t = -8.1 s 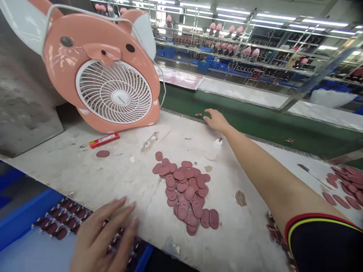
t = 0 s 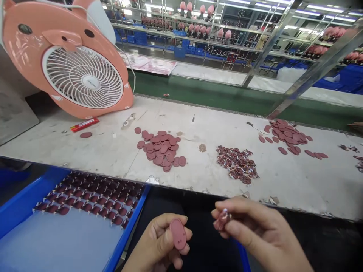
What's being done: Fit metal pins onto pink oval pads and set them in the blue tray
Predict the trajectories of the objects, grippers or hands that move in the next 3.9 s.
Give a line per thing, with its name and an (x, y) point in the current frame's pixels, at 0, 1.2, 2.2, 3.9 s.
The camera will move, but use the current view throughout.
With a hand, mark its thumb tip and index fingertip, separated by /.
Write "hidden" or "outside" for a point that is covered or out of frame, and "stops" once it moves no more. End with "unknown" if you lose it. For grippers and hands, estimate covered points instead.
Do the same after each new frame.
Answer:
pink oval pad: (178, 234) (178, 217) (178, 216) (178, 214)
small maroon and white figure pin: (223, 219) (184, 214) (184, 215) hidden
left hand: (178, 229)/(184, 221) (175, 210)/(182, 219) (177, 207)/(184, 217) (179, 213)/(185, 217)
right hand: (226, 224)/(221, 209) (189, 220)/(185, 215) (189, 217)/(185, 214) unknown

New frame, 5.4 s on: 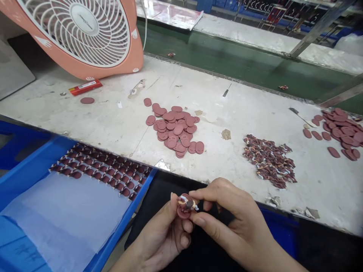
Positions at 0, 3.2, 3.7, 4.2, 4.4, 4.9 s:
pink oval pad: (184, 208) (211, 164) (214, 157) (214, 157) (214, 157) (217, 159)
small maroon and white figure pin: (189, 204) (98, 204) (169, 191) (236, 180) (260, 173) (269, 172)
left hand: (177, 194)/(189, 205) (82, 202)/(100, 196) unknown
right hand: (196, 215)/(191, 199) (215, 179)/(210, 173) unknown

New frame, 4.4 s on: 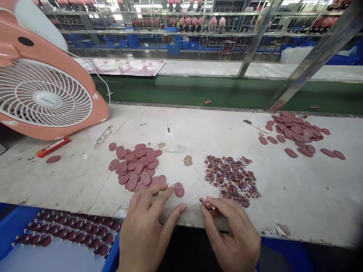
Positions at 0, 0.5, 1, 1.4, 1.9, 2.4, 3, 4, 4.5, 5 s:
pink oval pad: (179, 190) (182, 192) (200, 229) (196, 246) (161, 252) (153, 266) (154, 263) (157, 260) (157, 263) (156, 268)
small maroon and white figure pin: (208, 205) (212, 203) (200, 190) (194, 193) (188, 239) (161, 254) (156, 262) (154, 271) outside outside
left hand: (178, 206)/(173, 190) (182, 197)/(182, 186) (204, 236)/(189, 215) (187, 242)/(196, 230) (154, 249)/(171, 243) (145, 253)/(159, 264) (143, 252)/outside (148, 256)/(162, 255) unknown
right hand: (208, 206)/(207, 200) (211, 205)/(210, 198) (197, 195)/(198, 189) (191, 196)/(192, 195) (186, 247)/(180, 232) (160, 270)/(158, 260) outside/(153, 269) outside unknown

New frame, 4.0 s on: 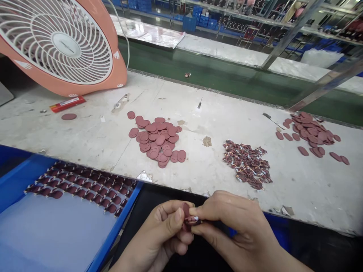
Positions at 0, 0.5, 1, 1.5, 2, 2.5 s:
pink oval pad: (186, 215) (187, 216) (189, 218) (187, 210) (175, 211) (170, 207)
small maroon and white figure pin: (193, 220) (196, 228) (200, 237) (194, 218) (178, 204) (175, 205)

